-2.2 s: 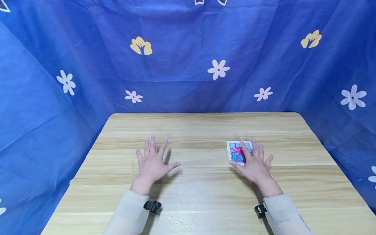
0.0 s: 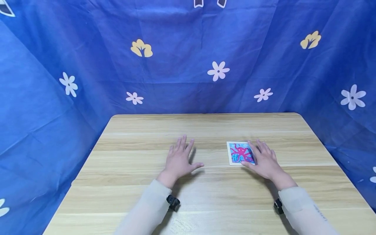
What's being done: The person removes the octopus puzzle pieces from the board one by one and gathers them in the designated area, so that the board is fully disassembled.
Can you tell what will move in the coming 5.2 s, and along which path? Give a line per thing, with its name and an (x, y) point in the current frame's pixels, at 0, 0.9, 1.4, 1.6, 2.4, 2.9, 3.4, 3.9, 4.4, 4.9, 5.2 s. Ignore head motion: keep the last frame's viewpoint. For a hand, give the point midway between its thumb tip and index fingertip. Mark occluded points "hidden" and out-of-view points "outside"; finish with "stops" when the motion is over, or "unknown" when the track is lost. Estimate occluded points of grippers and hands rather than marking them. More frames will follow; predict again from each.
wooden octopus puzzle board: (241, 153) (241, 153) (241, 153) (241, 154) (241, 153) (240, 154) (233, 156) (225, 158) (217, 162) (211, 165) (209, 168)
light blue corner puzzle piece: (233, 146) (233, 146) (233, 146) (233, 147) (233, 146) (233, 147) (226, 149) (218, 151) (209, 154) (203, 157) (201, 160)
blue and pink puzzle piece: (241, 146) (241, 146) (241, 146) (240, 146) (240, 146) (240, 147) (233, 149) (225, 151) (217, 154) (210, 157) (209, 160)
left hand: (188, 152) (207, 153) (217, 154) (220, 155) unknown
right hand: (236, 152) (241, 155) (242, 154) (242, 155) (243, 155) (242, 157) (235, 159) (227, 161) (219, 165) (213, 169) (211, 172)

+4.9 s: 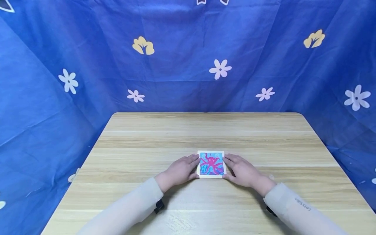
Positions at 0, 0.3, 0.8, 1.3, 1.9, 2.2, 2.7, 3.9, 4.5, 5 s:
wooden octopus puzzle board: (211, 164) (210, 167) (208, 171) (208, 174) stops
light blue corner puzzle piece: (204, 156) (202, 158) (200, 162) (200, 165) stops
blue and pink puzzle piece: (211, 156) (210, 158) (208, 162) (208, 165) (208, 165) (208, 165) (208, 165) hidden hidden hidden
left hand: (190, 169) (188, 172) (186, 176) (186, 179) (185, 179) (185, 180) (185, 183) (185, 183) stops
right hand: (214, 168) (212, 170) (211, 175) (211, 178) (211, 178) (209, 173) (201, 167) (189, 165) stops

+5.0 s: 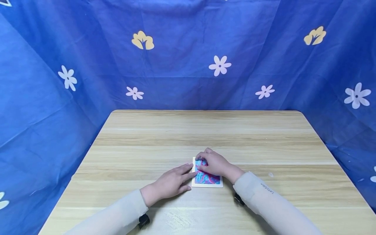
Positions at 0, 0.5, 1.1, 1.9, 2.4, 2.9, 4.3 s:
light blue corner puzzle piece: (199, 163) (199, 163) (200, 162) (199, 162) (199, 162) (199, 162) (213, 153)
right hand: (186, 165) (187, 165) (186, 164) (187, 164) (187, 164) (189, 162) (203, 150)

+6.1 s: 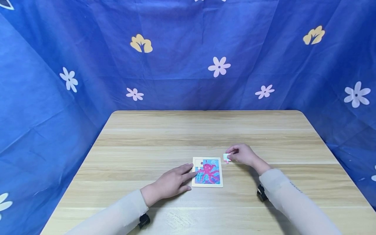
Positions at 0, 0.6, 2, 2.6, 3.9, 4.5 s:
right hand: (218, 156) (218, 156) (205, 153) (197, 157) (192, 164) (193, 166)

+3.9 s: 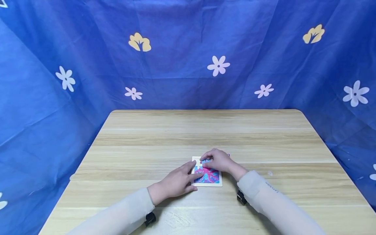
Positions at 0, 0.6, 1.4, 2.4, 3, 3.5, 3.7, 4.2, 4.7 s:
blue and pink puzzle piece: (206, 162) (207, 162) (207, 161) (206, 159) (209, 156) (215, 152) (219, 153) (228, 153) (234, 156)
right hand: (192, 164) (192, 165) (192, 163) (195, 160) (197, 155) (204, 150) (208, 151) (218, 152) (225, 155)

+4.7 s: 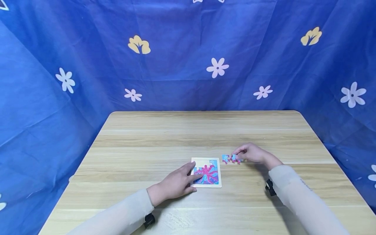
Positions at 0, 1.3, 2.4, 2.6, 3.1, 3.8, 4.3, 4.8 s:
left hand: (190, 184) (190, 184) (194, 182) (195, 181) stops
right hand: (225, 157) (226, 156) (213, 154) (209, 155) (204, 161) (203, 165) stops

